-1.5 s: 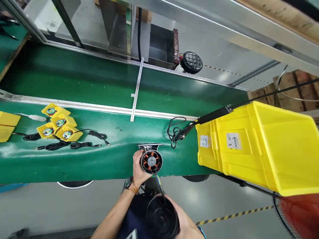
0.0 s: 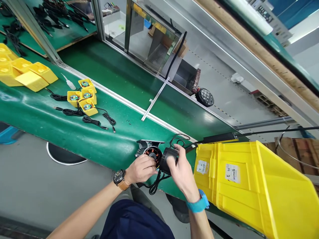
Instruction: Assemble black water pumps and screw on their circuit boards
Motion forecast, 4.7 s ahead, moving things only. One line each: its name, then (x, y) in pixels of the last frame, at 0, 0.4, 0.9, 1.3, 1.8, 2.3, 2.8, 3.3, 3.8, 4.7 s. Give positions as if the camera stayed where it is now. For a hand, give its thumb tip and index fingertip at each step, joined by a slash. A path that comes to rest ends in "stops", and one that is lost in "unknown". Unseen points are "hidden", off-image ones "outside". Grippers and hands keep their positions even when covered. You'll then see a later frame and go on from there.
black ribbed pump cover: (169, 161) (183, 193) (179, 163) (165, 151) (170, 150) (172, 152) (173, 154) (165, 158) (164, 155) (167, 154)
left hand: (157, 170)/(156, 171) (157, 169)/(155, 168) (160, 173)/(159, 172) (158, 171)/(159, 167) (158, 168)/(159, 165) (157, 167)/(161, 164) (159, 169)/(161, 165) (158, 169)/(156, 169) stops
right hand: (168, 155)/(173, 148) (175, 198)/(181, 175) (177, 162)/(178, 161) (161, 152)/(168, 146) (164, 151)/(173, 146) unknown

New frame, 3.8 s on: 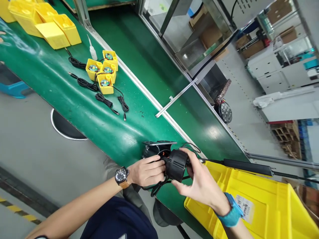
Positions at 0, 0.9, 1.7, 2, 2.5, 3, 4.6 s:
black ribbed pump cover: (176, 165) (181, 165) (167, 166) (169, 166) (169, 168) (171, 168) (163, 162)
left hand: (164, 180)/(162, 175) (162, 174)/(164, 176) (163, 165)/(157, 150) (164, 166)/(159, 151) (166, 168)/(162, 151) (166, 169)/(163, 150) (159, 161)/(159, 148)
right hand: (174, 180)/(176, 151) (176, 176)/(179, 151) (173, 177)/(166, 147) (174, 177)/(170, 151) (182, 180)/(166, 156) (182, 183)/(166, 156) (155, 165)/(163, 149)

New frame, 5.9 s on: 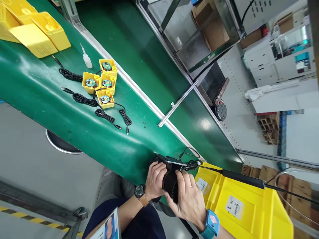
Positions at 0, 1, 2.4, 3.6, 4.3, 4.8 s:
black pump body with copper coils: (166, 164) (166, 162) (159, 175) (175, 172) (169, 167) (165, 166)
black ribbed pump cover: (171, 183) (173, 184) (163, 176) (169, 177) (166, 177) (160, 174)
bundled black power cable: hidden hidden (164, 200) (159, 211) (210, 167) (186, 150)
green circuit board in black case: hidden hidden hidden hidden (185, 195) (168, 172)
left hand: (168, 184)/(168, 168) (174, 190)/(170, 167) (168, 176)/(162, 163) (178, 181)/(163, 159) (170, 179)/(161, 162) (166, 174)/(153, 159)
right hand: (166, 189)/(175, 170) (166, 196)/(175, 170) (155, 156)/(161, 133) (155, 215)/(147, 210) (204, 168)/(201, 173) (188, 165)/(182, 159)

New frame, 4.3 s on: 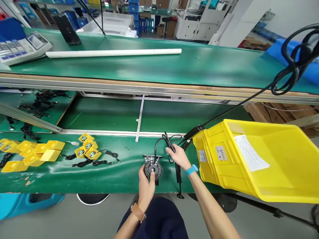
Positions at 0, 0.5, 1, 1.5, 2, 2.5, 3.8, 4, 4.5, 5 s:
bundled black power cable: (169, 144) (159, 144) stops
green circuit board in black case: (178, 174) (170, 167) stops
black electric screwdriver: (186, 145) (186, 145) (178, 142) (177, 133) (194, 143) (197, 147) (196, 150) (195, 150) (192, 149) (191, 157)
left hand: (151, 171)/(145, 165) (148, 170)/(142, 166) (148, 166)/(140, 166) (147, 164)/(139, 162) (193, 160)/(185, 165) (195, 165)/(185, 165) (192, 173)/(189, 169) (194, 176)/(189, 172) (187, 172)/(184, 169) (140, 150)/(143, 152)
right hand: (167, 147)/(172, 152) (172, 152)/(167, 151) (177, 141)/(177, 139) (172, 133)/(175, 135) (210, 136)/(191, 135) (223, 136)/(197, 138) (208, 138)/(196, 146) (207, 138)/(196, 147) (199, 137)/(189, 146) (182, 147)/(187, 151)

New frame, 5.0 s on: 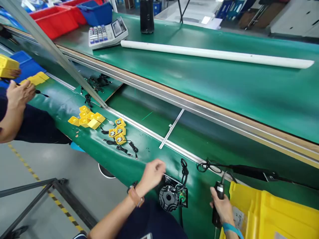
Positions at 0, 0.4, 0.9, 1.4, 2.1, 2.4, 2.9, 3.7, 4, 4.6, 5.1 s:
black electric screwdriver: (218, 204) (207, 199) (207, 196) stops
left hand: (162, 164)/(164, 168) (146, 149)/(148, 148) (144, 151)/(147, 151) (154, 176)/(156, 180) (164, 186)/(160, 184) (165, 187)/(160, 184) (165, 187)/(158, 183) (165, 187)/(160, 185) (162, 187)/(160, 187) (164, 186)/(158, 185) (163, 184)/(158, 182)
right hand: (210, 185)/(215, 195) (209, 182)/(214, 187) (148, 154)/(150, 152) (146, 152)/(149, 152) (191, 183)/(187, 180) (181, 189)/(176, 186) (184, 184)/(176, 184) (180, 186)/(175, 185) (179, 188)/(174, 191) (180, 188)/(174, 188) (184, 189)/(178, 189)

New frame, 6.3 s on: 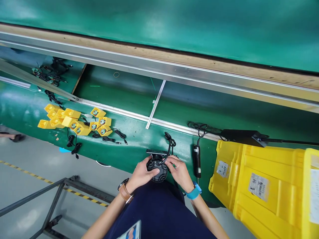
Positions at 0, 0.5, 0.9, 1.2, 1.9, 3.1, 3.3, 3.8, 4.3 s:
left hand: (159, 169)/(153, 157) (158, 170)/(153, 157) (159, 170)/(155, 158) (159, 168)/(155, 159) (157, 168)/(154, 158) (134, 137)/(135, 137) (134, 145)/(135, 146) (140, 172)/(142, 172) (147, 181)/(145, 176)
right hand: (165, 160)/(163, 164) (163, 164)/(164, 164) (164, 163)/(169, 163) (164, 164)/(168, 162) (162, 163)/(168, 163) (133, 135)/(135, 133) (134, 135)/(136, 133) (144, 153)/(146, 153) (164, 182)/(163, 177)

